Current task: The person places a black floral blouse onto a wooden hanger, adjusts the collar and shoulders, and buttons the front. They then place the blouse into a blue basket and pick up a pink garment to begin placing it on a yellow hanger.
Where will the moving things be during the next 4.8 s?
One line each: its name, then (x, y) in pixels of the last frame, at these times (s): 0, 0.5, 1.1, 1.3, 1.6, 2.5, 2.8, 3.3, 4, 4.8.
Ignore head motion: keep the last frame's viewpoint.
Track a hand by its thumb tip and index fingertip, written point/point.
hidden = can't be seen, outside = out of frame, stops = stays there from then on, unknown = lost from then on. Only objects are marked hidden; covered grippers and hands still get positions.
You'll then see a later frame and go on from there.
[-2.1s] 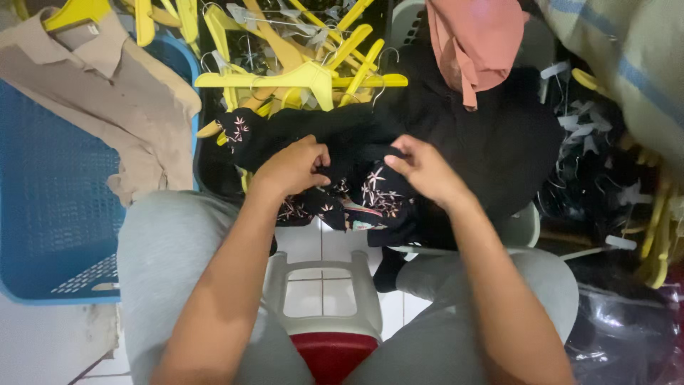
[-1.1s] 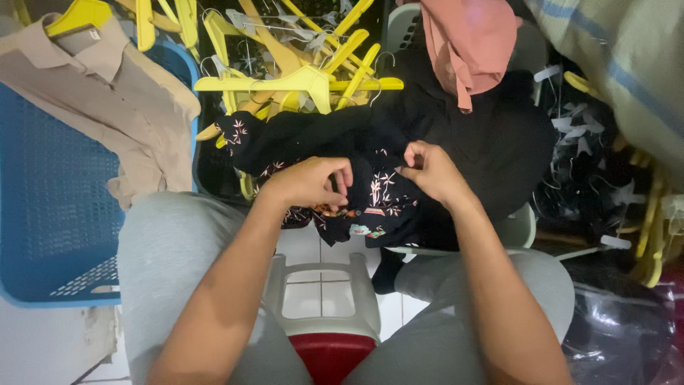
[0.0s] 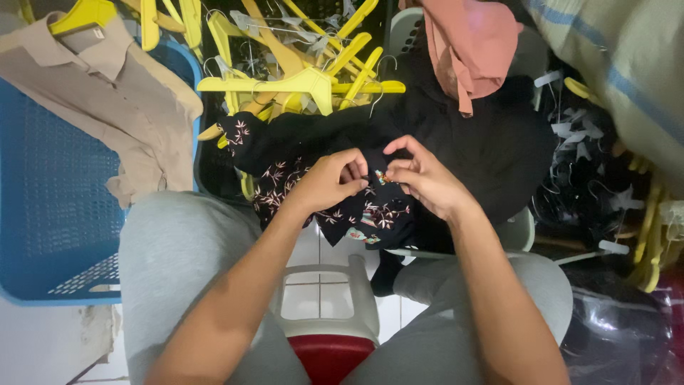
left hand: (367, 186)/(361, 175) (364, 184)/(362, 179) (364, 181)/(361, 178) (367, 183)/(365, 179) (365, 181)/(364, 178) (365, 180)/(363, 174) (363, 179)/(361, 172) (363, 175)/(361, 173) (367, 173)/(360, 168) (367, 169)/(363, 167)
right hand: (389, 176)/(388, 157) (375, 184)/(388, 167) (390, 186)/(391, 162) (385, 186)/(387, 162) (378, 179)/(391, 159) (378, 175)/(386, 155) (378, 175)/(389, 154) (375, 172)/(382, 156) stops

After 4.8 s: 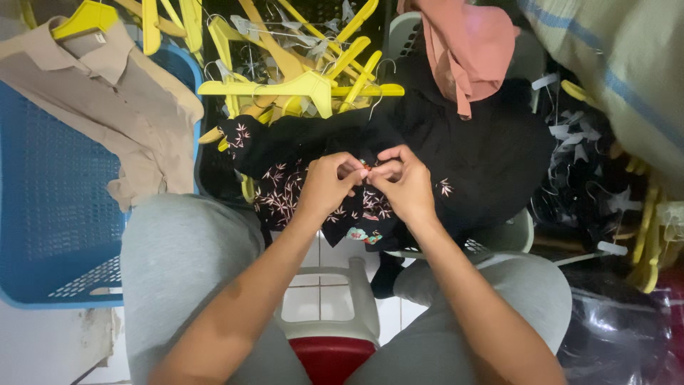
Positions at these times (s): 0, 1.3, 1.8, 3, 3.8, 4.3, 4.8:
left hand: (366, 171)/(363, 170) (372, 174)/(368, 168) (362, 168)/(364, 165) (361, 159)/(362, 149) (360, 210)/(342, 195) (358, 205)/(353, 199) (359, 185)/(354, 181)
right hand: (372, 173)/(381, 159) (371, 173)/(379, 171) (370, 173)/(373, 172) (365, 182)/(375, 165) (392, 160)/(393, 157) (387, 160)/(389, 157) (390, 193)/(393, 166)

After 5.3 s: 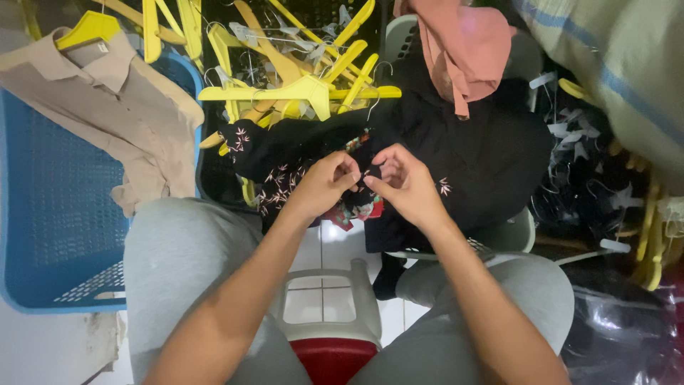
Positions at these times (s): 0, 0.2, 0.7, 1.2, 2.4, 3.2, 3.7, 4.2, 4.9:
left hand: (359, 175)/(356, 176) (359, 175)/(357, 175) (359, 173)/(358, 173) (360, 172)/(359, 171) (364, 171)/(358, 168) (359, 174)/(358, 170) (356, 174)/(353, 170) (355, 178)/(353, 175) (346, 195)/(349, 180)
right hand: (368, 184)/(376, 167) (363, 182)/(373, 161) (368, 179)/(377, 155) (373, 176)/(383, 149) (369, 172)/(385, 148) (365, 177)/(371, 175) (366, 179)/(370, 178) (361, 180)/(367, 180) (389, 193)/(388, 174)

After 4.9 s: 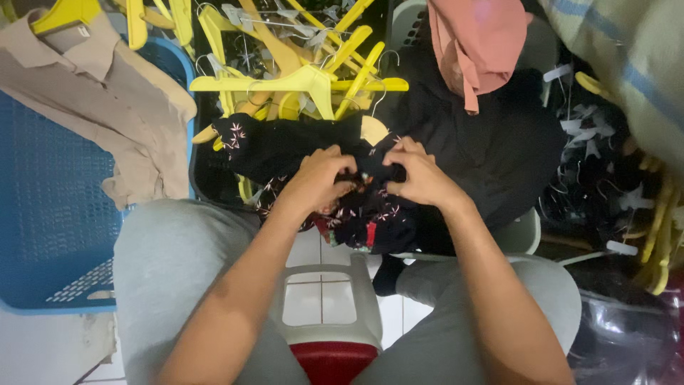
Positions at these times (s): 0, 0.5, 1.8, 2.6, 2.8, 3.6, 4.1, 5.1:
black floral blouse: (353, 180) (354, 177) (369, 146) (369, 147) (374, 147) (389, 140) (384, 144) (365, 137)
wooden hanger: (373, 130) (378, 134) (437, 74) (426, 76) (430, 77) (459, 69) (463, 72) (447, 74)
left hand: (348, 189)/(351, 174) (340, 185)/(359, 179) (280, 97)/(253, 83) (368, 158)/(366, 151) (368, 145)/(371, 143) (344, 207)/(361, 140) (335, 217)/(334, 201) (325, 167)/(328, 165)
right hand: (391, 187)/(391, 167) (392, 175)/(402, 147) (446, 132)/(473, 83) (429, 132)/(443, 108) (441, 139)/(454, 120) (464, 124)/(474, 100) (466, 127)/(477, 102) (444, 136)/(443, 99)

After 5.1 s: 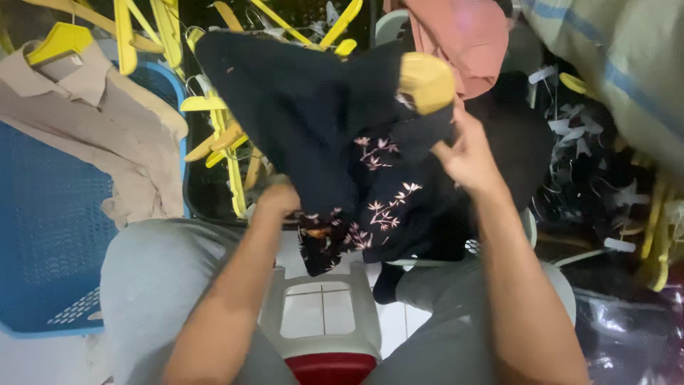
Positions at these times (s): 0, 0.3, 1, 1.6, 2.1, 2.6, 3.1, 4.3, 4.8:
black floral blouse: (353, 144) (346, 149) (350, 142) (186, 107) (104, 153) (138, 133) (146, 131) (132, 129) (97, 127)
wooden hanger: (427, 81) (407, 83) (415, 66) outside (35, 71) (86, 35) (88, 34) (79, 40) (79, 40)
left hand: (316, 175)/(319, 173) (345, 192)/(341, 196) (326, 182)/(333, 185) (29, 135)/(81, 129) outside (58, 153)/(14, 126) (77, 130)/(36, 101) (47, 166)/(6, 133) (149, 154)/(149, 142)
right hand: (428, 141)/(425, 106) (421, 143)/(413, 94) (417, 127)/(419, 87) (201, 45)/(180, 6) (110, 130)/(86, 98) (138, 85)/(125, 57) (141, 84)/(114, 57) (206, 143)/(178, 132) (247, 179)/(214, 164)

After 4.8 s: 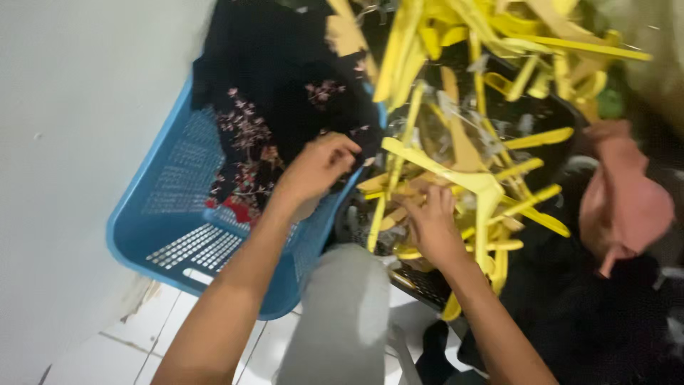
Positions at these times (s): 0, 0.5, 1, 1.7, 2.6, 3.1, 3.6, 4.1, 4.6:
black floral blouse: (286, 102) (278, 115) stops
pink garment: (623, 201) (623, 201) (623, 201) (623, 201) (616, 198) (640, 216) (597, 308) (566, 335) (569, 323)
left hand: (352, 160)/(356, 149) (499, 287)/(498, 276) (539, 311)/(533, 282) (607, 282)/(605, 277) (610, 210)/(576, 187) (613, 239)/(618, 207) (541, 361)/(575, 355) (493, 344)/(533, 350) (464, 311)/(485, 323)
right hand: (416, 221)/(398, 196) (526, 333)/(528, 310) (555, 328)/(555, 315) (604, 306)/(626, 286) (623, 239)/(606, 244) (602, 305)/(594, 295) (659, 335)/(638, 303) outside/(565, 317) (561, 363)/(574, 301)

